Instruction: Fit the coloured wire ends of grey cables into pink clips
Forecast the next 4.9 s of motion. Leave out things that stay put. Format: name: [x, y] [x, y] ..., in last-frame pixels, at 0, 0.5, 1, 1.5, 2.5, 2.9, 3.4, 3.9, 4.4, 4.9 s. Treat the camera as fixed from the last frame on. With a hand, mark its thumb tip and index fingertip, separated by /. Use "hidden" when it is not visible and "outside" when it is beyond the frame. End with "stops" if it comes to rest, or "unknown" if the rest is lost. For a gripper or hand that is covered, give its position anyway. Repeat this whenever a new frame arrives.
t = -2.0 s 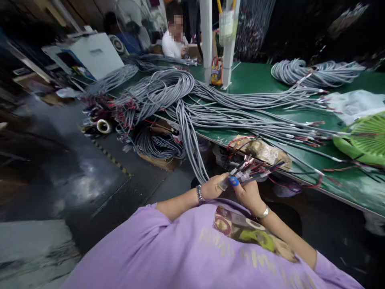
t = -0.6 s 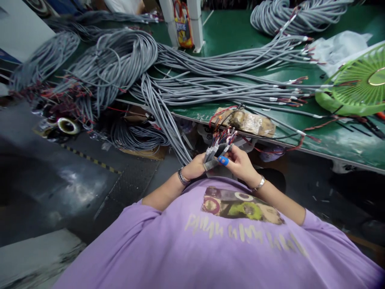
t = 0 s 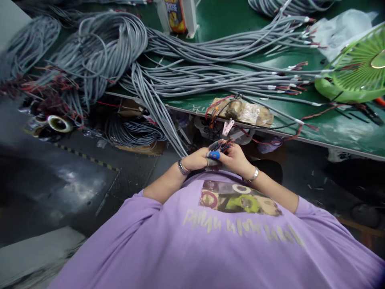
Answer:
bunch of grey cables with coloured wire ends: [213, 150] [208, 148] [211, 146] [205, 144] [206, 145] [206, 145] [204, 145] [203, 146] [202, 145] [205, 147]
left hand: [223, 167]/[218, 166] [220, 152]/[217, 158] [226, 150]/[216, 152] [219, 143]/[215, 147] [222, 146]/[217, 151] [221, 147]/[217, 151] [219, 144]/[216, 150] [218, 143]/[216, 149] [218, 143]/[213, 148] [219, 146]/[214, 152]
right hand: [210, 154]/[213, 156] [217, 148]/[218, 146] [222, 146]/[225, 143] [219, 146]/[222, 146] [217, 143]/[221, 145] [217, 143]/[220, 144] [217, 142]/[220, 143] [215, 140]/[219, 143] [217, 144]/[220, 145] [228, 138]/[223, 144]

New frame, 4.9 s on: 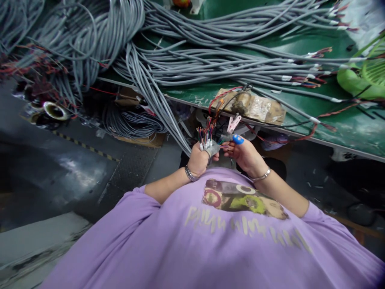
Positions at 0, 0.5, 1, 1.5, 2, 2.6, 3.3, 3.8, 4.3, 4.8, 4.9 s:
bunch of grey cables with coloured wire ends: [207, 144] [212, 148] [211, 148] [211, 148] [211, 141] [215, 136] [215, 140] [215, 136] [216, 138] [215, 139] [214, 141]
left hand: [223, 144]/[216, 149] [226, 153]/[218, 154] [224, 153]/[217, 158] [225, 155]/[217, 159] [223, 148]/[218, 151] [229, 142]/[223, 145] [230, 146]/[223, 150] [231, 140]/[224, 143] [232, 142]/[225, 145] [231, 142]/[224, 146] [231, 144]/[223, 148]
right hand: [233, 136]/[227, 141] [223, 144]/[227, 147] [229, 143]/[230, 149] [224, 151]/[227, 150] [247, 117]/[237, 132] [244, 108]/[227, 123] [251, 110]/[227, 125] [244, 110]/[227, 122] [242, 111]/[225, 119] [250, 109]/[229, 124] [250, 109]/[228, 124]

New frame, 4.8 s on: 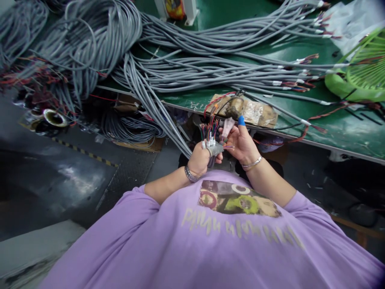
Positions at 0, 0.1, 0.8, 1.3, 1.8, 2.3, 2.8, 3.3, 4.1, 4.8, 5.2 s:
right hand: [243, 113]/[224, 128] [242, 113]/[223, 128] [235, 116]/[226, 126] [232, 115]/[224, 125] [236, 114]/[223, 125] [234, 114]/[223, 127] [234, 114]/[223, 126] [237, 114]/[224, 126] [234, 114]/[224, 125] stops

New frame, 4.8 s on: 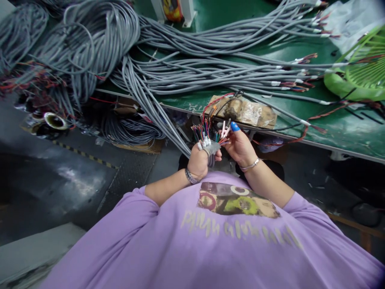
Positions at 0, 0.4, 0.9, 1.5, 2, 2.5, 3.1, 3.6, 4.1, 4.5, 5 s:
bunch of grey cables with coloured wire ends: [205, 142] [206, 141] [204, 146] [206, 140] [207, 142] [208, 142] [205, 148] [210, 151] [212, 156] [202, 148] [200, 148]
left hand: [220, 143]/[217, 147] [220, 141]/[217, 146] [220, 147]/[216, 151] [222, 138]/[218, 145] [222, 140]/[218, 147] [223, 140]/[218, 146] [220, 147]/[217, 155] [225, 153]/[219, 159] [228, 164]/[222, 165] [216, 149]/[214, 154] [214, 145]/[214, 151]
right hand: [234, 119]/[225, 129] [233, 117]/[219, 129] [239, 118]/[224, 129] [232, 117]/[217, 125] [233, 119]/[216, 131] [233, 118]/[214, 128] [230, 134]/[220, 145] [219, 144]/[219, 148] [216, 145]/[220, 146] [223, 142]/[220, 145] [214, 144]/[218, 148]

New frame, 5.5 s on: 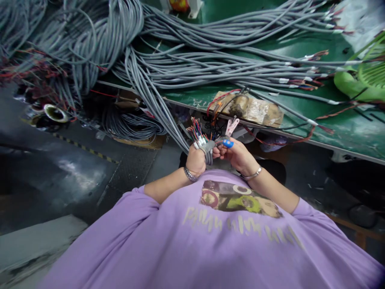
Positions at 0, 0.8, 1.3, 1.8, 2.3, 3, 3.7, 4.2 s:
bunch of grey cables with coloured wire ends: [200, 142] [203, 141] [213, 139] stops
left hand: [216, 140]/[213, 145] [218, 141]/[216, 145] [230, 139]/[226, 146] [230, 143]/[225, 150] [229, 140]/[224, 146] [233, 140]/[226, 149] [229, 139]/[224, 145] [231, 138]/[224, 146]
right hand: [223, 141]/[221, 143] [239, 126]/[232, 135] [241, 112]/[227, 126] [249, 112]/[227, 126] [241, 114]/[229, 126] [238, 114]/[227, 126] [238, 119]/[232, 127] [242, 111]/[223, 122]

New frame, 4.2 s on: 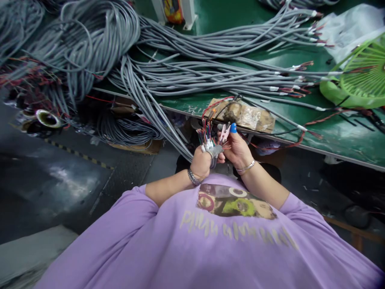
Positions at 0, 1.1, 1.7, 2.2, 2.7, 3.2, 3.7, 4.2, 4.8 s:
bunch of grey cables with coloured wire ends: [208, 145] [207, 143] [206, 146] [204, 147] [207, 146] [205, 147] [208, 146] [206, 149] [210, 154]
left hand: [225, 144]/[219, 151] [223, 143]/[217, 149] [221, 146]/[217, 153] [220, 146]/[218, 154] [224, 143]/[220, 151] [221, 144]/[218, 153] [225, 143]/[220, 151] [223, 147]/[219, 157] [226, 157]/[221, 161]

